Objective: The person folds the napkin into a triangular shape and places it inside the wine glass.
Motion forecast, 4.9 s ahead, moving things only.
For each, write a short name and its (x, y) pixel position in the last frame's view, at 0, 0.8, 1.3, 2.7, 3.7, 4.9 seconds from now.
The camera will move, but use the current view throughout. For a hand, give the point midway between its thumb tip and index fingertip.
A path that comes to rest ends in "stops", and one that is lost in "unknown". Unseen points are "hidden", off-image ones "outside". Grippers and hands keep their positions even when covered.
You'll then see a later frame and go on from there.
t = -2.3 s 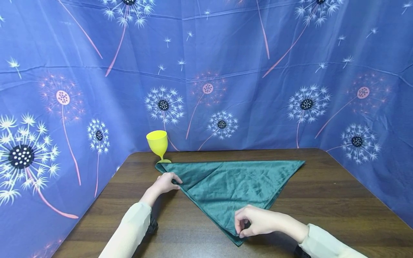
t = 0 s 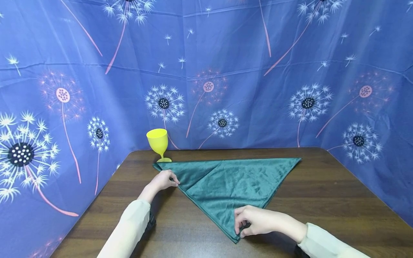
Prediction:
right hand: (243, 239) (240, 241) (240, 238) (259, 197) stops

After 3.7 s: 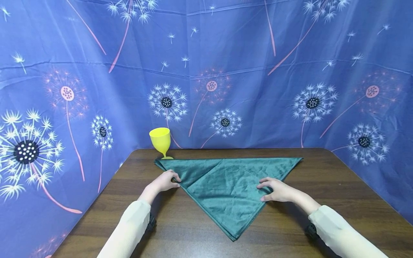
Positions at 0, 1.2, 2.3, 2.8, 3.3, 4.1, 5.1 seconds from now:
left hand: (182, 186) (181, 184) (199, 187) (212, 196) (221, 208) (222, 223) (222, 228)
right hand: (263, 196) (262, 196) (257, 192) (251, 202) (246, 212) (247, 227) (248, 227)

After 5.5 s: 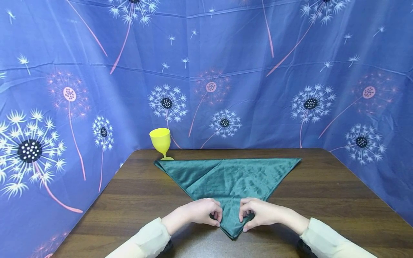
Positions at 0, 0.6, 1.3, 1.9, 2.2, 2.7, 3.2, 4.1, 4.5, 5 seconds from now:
left hand: (223, 227) (223, 228) (222, 219) (222, 219) (221, 218) stops
right hand: (247, 229) (247, 223) (247, 221) (246, 216) (247, 216) (249, 217) (251, 217) (243, 218) (243, 221) (242, 216)

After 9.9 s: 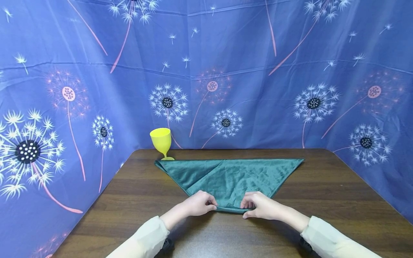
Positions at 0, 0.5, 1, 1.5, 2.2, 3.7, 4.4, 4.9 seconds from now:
right hand: (247, 216) (247, 214) (247, 211) stops

